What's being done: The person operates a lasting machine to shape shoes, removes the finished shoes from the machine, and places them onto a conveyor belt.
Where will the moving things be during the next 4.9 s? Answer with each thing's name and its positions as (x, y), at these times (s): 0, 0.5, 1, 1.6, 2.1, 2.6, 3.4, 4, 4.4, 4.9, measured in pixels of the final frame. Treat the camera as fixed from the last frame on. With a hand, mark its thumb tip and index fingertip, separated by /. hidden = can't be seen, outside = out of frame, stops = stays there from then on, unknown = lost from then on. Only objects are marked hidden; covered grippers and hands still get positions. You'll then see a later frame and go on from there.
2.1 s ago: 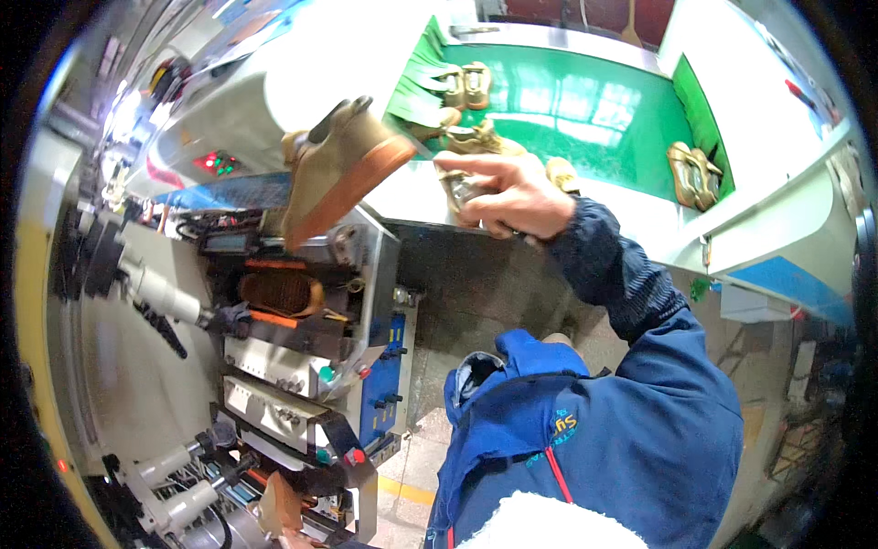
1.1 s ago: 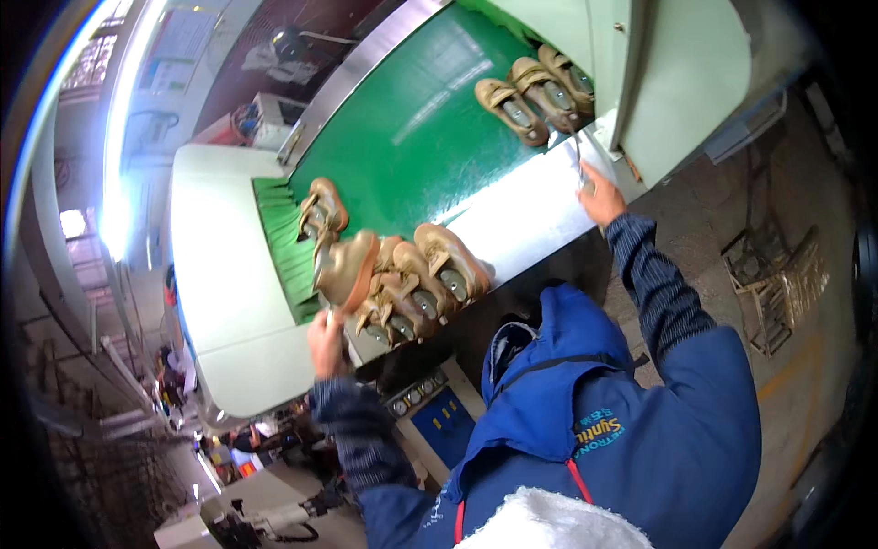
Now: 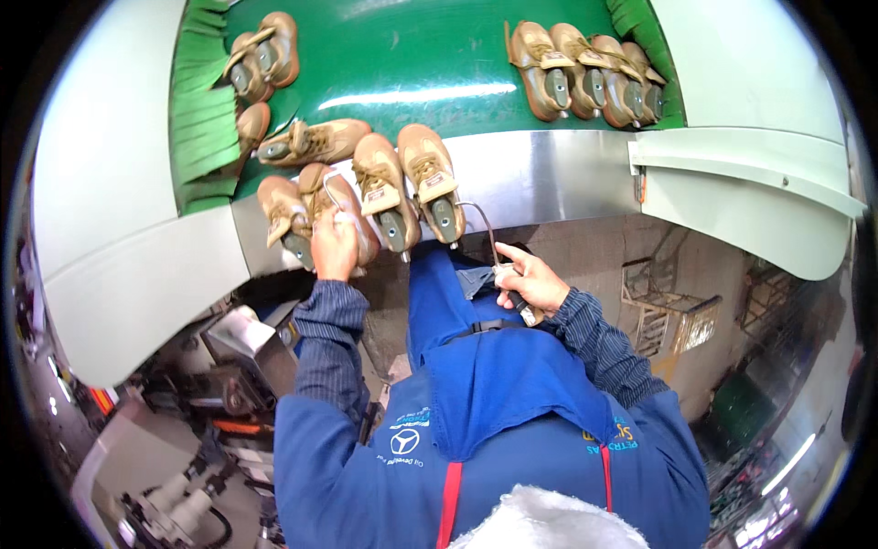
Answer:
long metal hook with handle: (499, 264) (494, 281) (492, 280) (475, 291) (502, 255) (540, 216) (344, 484) (253, 407) (257, 410) (250, 410)
short metal hook with handle: (336, 209) (390, 266) (408, 264) (419, 253) (383, 295) (402, 520) (321, 515) (348, 515) (327, 502) (325, 503)
tan shoe on a last: (384, 189) (384, 189) (384, 189) (394, 193) (390, 251) (364, 512) (304, 514) (324, 510) (312, 504) (313, 504)
tan shoe on a last: (431, 181) (431, 181) (431, 181) (442, 188) (438, 187) (443, 162) (212, 376) (227, 391) (233, 396) (230, 398)
left hand: (348, 221)/(342, 208) (404, 272)/(401, 264) (418, 273)/(413, 263) (427, 260)/(420, 252) (394, 305)/(396, 305) (402, 517)/(412, 512) (325, 524)/(330, 517) (348, 512)/(350, 513) (326, 496)/(332, 502) (322, 499)/(329, 504)
right hand: (501, 283)/(498, 249) (495, 306)/(490, 262) (492, 304)/(490, 263) (468, 319)/(475, 271) (513, 285)/(502, 245) (536, 230)/(527, 201) (334, 480)/(289, 453) (259, 414)/(239, 400) (266, 418)/(247, 402) (258, 417)/(241, 405)

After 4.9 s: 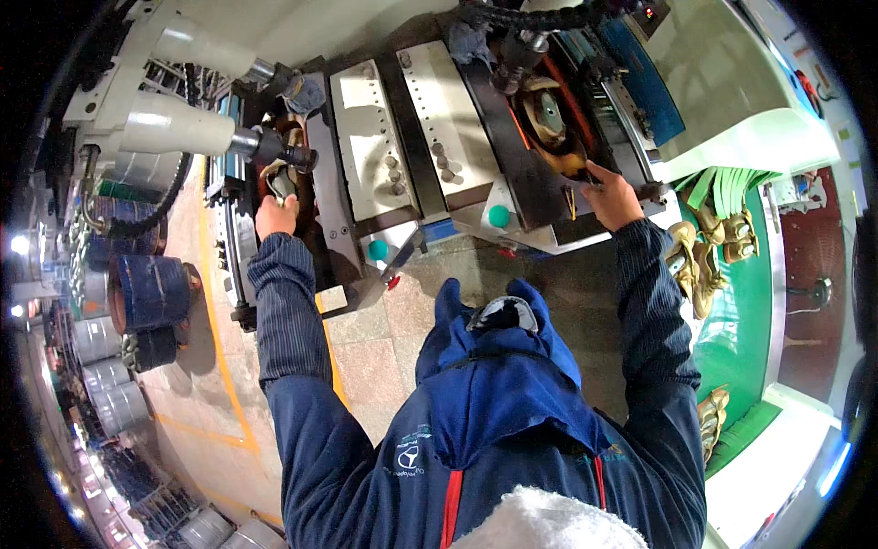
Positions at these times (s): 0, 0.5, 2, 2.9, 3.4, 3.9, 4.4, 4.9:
long metal hook with handle: (590, 174) (590, 180) (688, 345) (687, 289) (689, 373) (647, 375) (647, 376) (658, 381)
short metal hook with handle: (279, 198) (372, 222) hidden hidden (456, 305) (460, 287) (470, 294) (480, 302)
tan shoe on a last: (549, 121) (545, 120) (547, 103) stops
tan shoe on a last: (706, 279) (706, 279) (706, 279) (694, 282) (695, 322) (680, 326) stops
left hand: (290, 195)/(273, 203) (382, 221)/(384, 225) (415, 330)/(411, 331) (454, 355)/(447, 358) (463, 316)/(460, 319) (465, 300)/(463, 299) (465, 298)/(462, 298) (488, 310)/(483, 311)
right hand: (583, 184)/(588, 159) (581, 190)/(590, 167) (681, 344)/(679, 344) (684, 299)/(681, 301) (688, 376)/(683, 385) (633, 388)/(636, 391) (634, 387)/(637, 389) (651, 391)/(651, 396)

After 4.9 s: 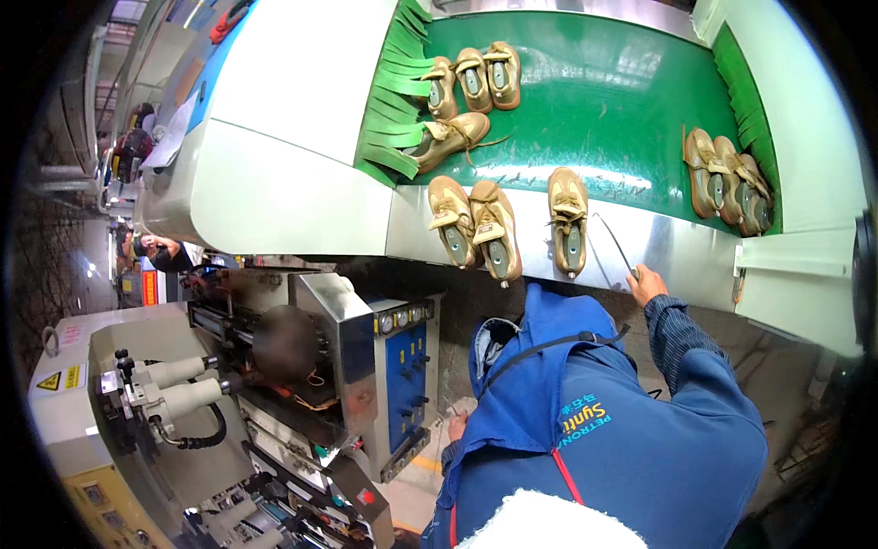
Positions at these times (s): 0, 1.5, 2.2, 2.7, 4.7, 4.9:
long metal hook with handle: (624, 258) (340, 389) (312, 385) (321, 370) (706, 243) (713, 240)
short metal hook with handle: (454, 412) (429, 404) (344, 538) (334, 513) (358, 370) (542, 155)
tan shoe on a last: hidden hidden (305, 504) (306, 504) (404, 304) (566, 129)
tan shoe on a last: (277, 366) (277, 366) (277, 366) (287, 358) (689, 169) (699, 173)
left hand: (464, 409)/(466, 410) (443, 422)/(436, 409) (349, 535)/(346, 534) (339, 513)/(339, 514) (373, 373)/(379, 376) (557, 182)/(551, 171)
right hand: (629, 276)/(638, 274) (364, 402)/(335, 375) (309, 396)/(303, 370) (312, 379)/(309, 358) (704, 259)/(711, 240) (706, 257)/(714, 239)

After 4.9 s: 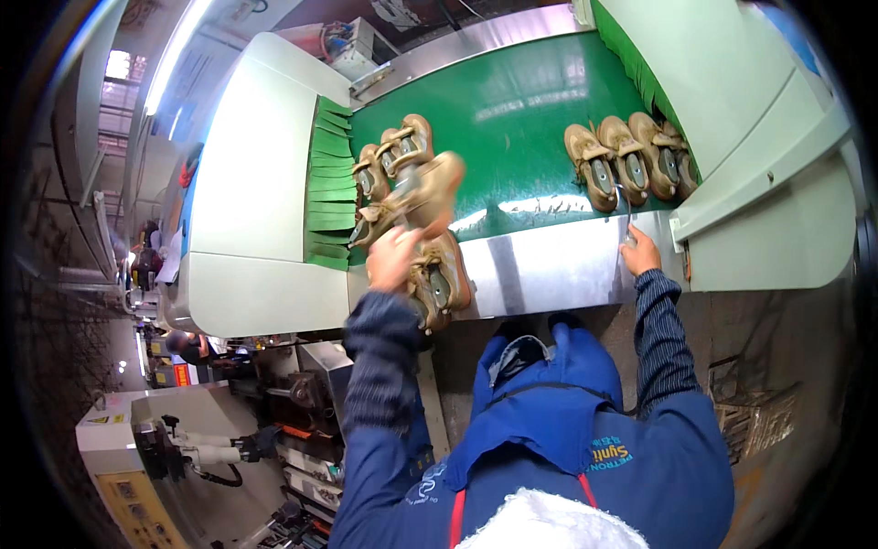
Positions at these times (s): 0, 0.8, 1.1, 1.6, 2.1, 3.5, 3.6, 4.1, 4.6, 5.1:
long metal hook with handle: (628, 226) (526, 206) (431, 183) (430, 191) (420, 201) (600, 294) (605, 269) (500, 256) (285, 433) (307, 410)
short metal hook with handle: (402, 228) (394, 193) (406, 192) (409, 190) (410, 192) (416, 456) (406, 503) outside (345, 544) (357, 542)
tan shoe on a last: (418, 199) (574, 174) stops
tan shoe on a last: (392, 151) (392, 151) (392, 151) (395, 157) (395, 157) (407, 418) (380, 468) outside (326, 538) (334, 535)
tan shoe on a last: (417, 137) (417, 137) (417, 137) (417, 137) (418, 145) (541, 231) (544, 232) (430, 237) (253, 411) (292, 417)
left hand: (419, 244)/(415, 237) (400, 192)/(400, 197) (408, 192)/(409, 195) (413, 195)/(412, 195) (410, 192)/(412, 193) (422, 452)/(432, 459) (415, 499)/(425, 501) outside (342, 541)/(350, 541) (356, 540)/(365, 543)
right hand: (624, 247)/(632, 225) (520, 214)/(534, 187) (423, 196)/(437, 178) (421, 207)/(436, 187) (415, 211)/(425, 193) (608, 303)/(602, 278) (608, 293)/(602, 270) (509, 281)/(494, 254) (285, 444)/(274, 412) (308, 417)/(304, 402)

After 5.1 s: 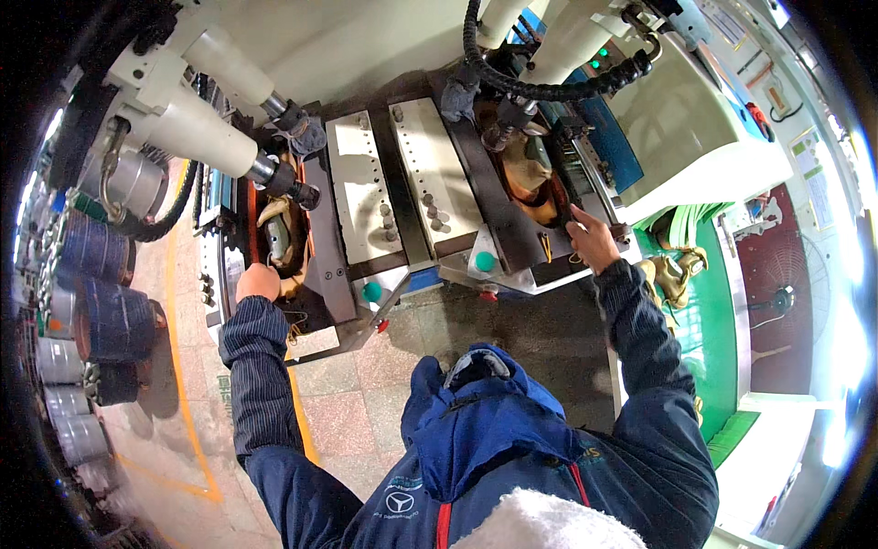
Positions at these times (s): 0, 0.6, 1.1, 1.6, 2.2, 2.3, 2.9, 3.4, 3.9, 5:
long metal hook with handle: (572, 220) (579, 212) (456, 225) (563, 304) (663, 314) (665, 310) (660, 294) (684, 391) (658, 410) (639, 414)
short metal hook with handle: (263, 266) (231, 257) (376, 260) (393, 373) (421, 350) (437, 358) (449, 350) (459, 343) (473, 320) (481, 384)
tan shoe on a last: (671, 280) (671, 280) (671, 280) (671, 280) (671, 280) (671, 280) (671, 290) (691, 343) (677, 357) (661, 369)
left hand: (270, 267)/(263, 278) (254, 258)/(238, 272) (377, 261)/(387, 278) (397, 378)/(390, 382) (429, 363)/(426, 365) (443, 374)/(438, 375) (456, 393)/(449, 392) (461, 356)/(458, 358) (473, 323)/(472, 327) (482, 396)/(477, 396)
right hand: (570, 227)/(573, 210) (575, 216)/(579, 199) (454, 238)/(455, 221) (560, 316)/(569, 294) (655, 325)/(657, 328) (660, 319)/(661, 321) (656, 304)/(655, 307) (684, 392)/(679, 394) (657, 411)/(653, 412) (633, 421)/(635, 422)

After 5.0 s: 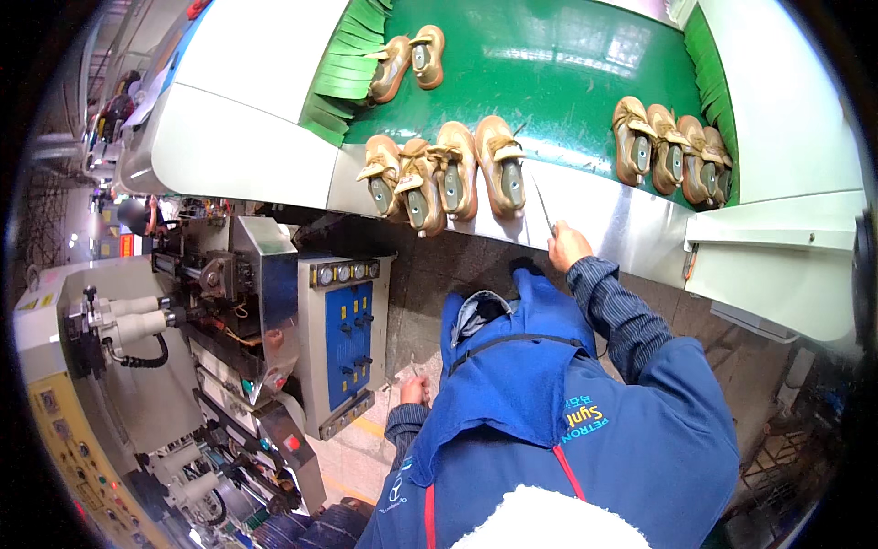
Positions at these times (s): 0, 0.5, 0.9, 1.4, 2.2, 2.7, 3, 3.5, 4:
long metal hook with handle: (549, 222) (485, 243) (466, 260) (454, 264) (376, 273) (255, 314) (257, 300) (250, 315) (259, 307)
short metal hook with handle: (416, 373) (402, 376) (392, 377) (380, 388) (417, 406) (295, 452) (286, 476) (277, 466) (276, 464)
left hand: (426, 378)/(426, 381) (429, 390)/(427, 389) (398, 379)/(398, 383) (390, 388)/(391, 391) (425, 403)/(430, 406) (297, 447)/(292, 444) (287, 471)/(285, 470) (280, 464)/(284, 467) (280, 464)/(284, 465)
right hand: (551, 239)/(559, 233) (477, 255)/(478, 260) (459, 263)/(458, 269) (447, 262)/(446, 267) (380, 299)/(376, 284) (254, 325)/(252, 302) (261, 317)/(263, 297) (251, 329)/(249, 307) (266, 320)/(256, 301)

